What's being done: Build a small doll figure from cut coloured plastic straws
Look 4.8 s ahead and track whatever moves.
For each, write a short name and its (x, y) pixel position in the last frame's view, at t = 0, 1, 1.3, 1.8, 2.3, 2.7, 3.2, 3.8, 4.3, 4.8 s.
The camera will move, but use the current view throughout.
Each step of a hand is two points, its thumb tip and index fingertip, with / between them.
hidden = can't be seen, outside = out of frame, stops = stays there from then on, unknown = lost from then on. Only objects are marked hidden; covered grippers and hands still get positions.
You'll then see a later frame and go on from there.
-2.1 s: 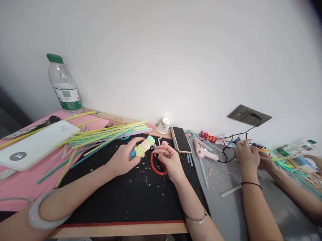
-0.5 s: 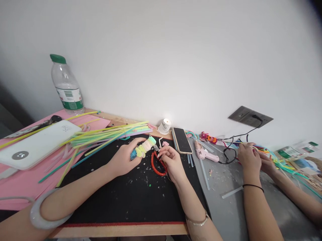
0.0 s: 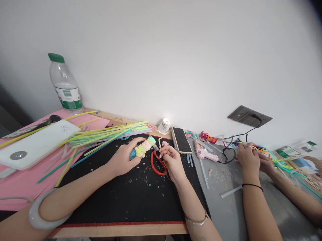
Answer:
right hand: (163, 157)/(161, 151) (159, 154)/(161, 148) (160, 155)/(161, 149) (160, 155)/(161, 148) (159, 154)/(161, 148) (159, 155)/(161, 149) (160, 156)/(161, 150) (159, 156)/(161, 150) stops

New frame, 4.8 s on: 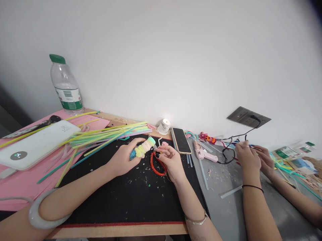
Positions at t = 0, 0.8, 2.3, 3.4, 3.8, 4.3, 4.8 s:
small green, yellow and blue doll figure: (143, 148) (145, 150) (149, 155) stops
left hand: (140, 155)/(145, 142) (144, 152)/(149, 145) (146, 161)/(152, 148) (144, 161)/(151, 148) (148, 157)/(153, 148) stops
right hand: (157, 156)/(160, 149) (159, 151)/(157, 149) (152, 159)/(157, 155) (152, 160)/(156, 154) (153, 157)/(156, 147) (153, 156)/(156, 149) (152, 158)/(156, 150)

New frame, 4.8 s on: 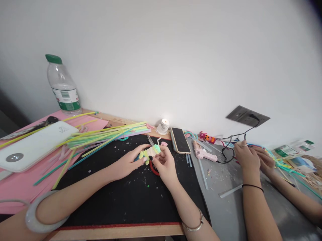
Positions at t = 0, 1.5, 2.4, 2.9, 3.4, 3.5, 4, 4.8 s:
small green, yellow and blue doll figure: (149, 153) (145, 141) (148, 145) (147, 144) (146, 143) (146, 143) (140, 136) (138, 135)
left hand: (147, 156)/(152, 145) (146, 149)/(148, 144) (148, 155)/(151, 143) (148, 154)/(149, 141) (147, 151)/(148, 142) (147, 151)/(148, 141) (143, 145)/(141, 134) (143, 145)/(138, 132)
right hand: (151, 158)/(154, 150) (152, 157)/(154, 148) (152, 156)/(149, 155) (155, 153)/(153, 155) (169, 149)/(168, 147) (169, 149)/(167, 146) (172, 146)/(170, 148) (158, 153)/(158, 153)

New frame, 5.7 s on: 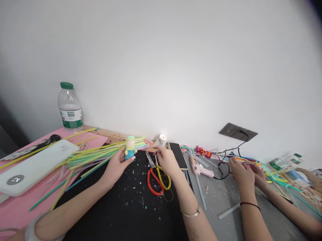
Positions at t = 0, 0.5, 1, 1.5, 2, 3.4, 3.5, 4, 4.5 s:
small green, yellow and blue doll figure: (130, 148) (124, 144) (125, 144) (126, 144) (125, 144) (140, 163) (141, 164) (138, 156) (138, 156)
long lilac fuzzy straw: hidden hidden hidden hidden (132, 150) (118, 171) (120, 172) (99, 170) (107, 157)
left hand: (136, 155)/(132, 145) (132, 150)/(128, 142) (132, 150)/(128, 143) (131, 151)/(129, 144) (132, 150)/(129, 144) (138, 169)/(137, 155) (139, 169)/(138, 155) (138, 163)/(140, 170) (132, 153)/(134, 159)
right hand: (159, 153)/(152, 148) (141, 148)/(137, 150) (148, 145)/(145, 144) (149, 152)/(145, 144) (155, 147)/(154, 154) (157, 165)/(158, 170) (156, 164)/(157, 171) (145, 172)/(144, 174) (166, 154)/(161, 157)

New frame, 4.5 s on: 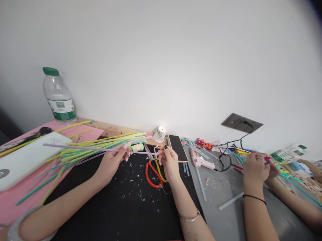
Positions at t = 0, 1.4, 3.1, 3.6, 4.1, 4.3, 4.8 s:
long lilac fuzzy straw: (101, 150) (114, 147) (112, 149) stops
short pale pink fuzzy straw: hidden hidden hidden (91, 122) (144, 164) (145, 168) (148, 146)
left hand: (128, 145)/(131, 152) (140, 159)/(142, 153) unknown
right hand: (165, 146)/(160, 149) (270, 158)/(270, 153) (152, 144)/(151, 137) (161, 151)/(158, 146) (148, 162)/(150, 171) (150, 162)/(152, 171) (169, 152)/(166, 160)

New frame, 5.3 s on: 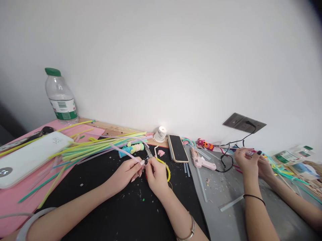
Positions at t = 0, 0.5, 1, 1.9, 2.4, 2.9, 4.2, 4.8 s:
short pale pink fuzzy straw: (128, 155) (132, 150) (141, 150) (129, 152) (130, 152) (130, 152) (132, 152) (129, 152)
right hand: (147, 163)/(148, 171) (145, 165)/(144, 170) (143, 167)/(145, 173) (144, 164)/(142, 164) (144, 164)/(142, 167) (146, 164)/(144, 168) (147, 161)/(147, 165) (145, 164)/(140, 162)

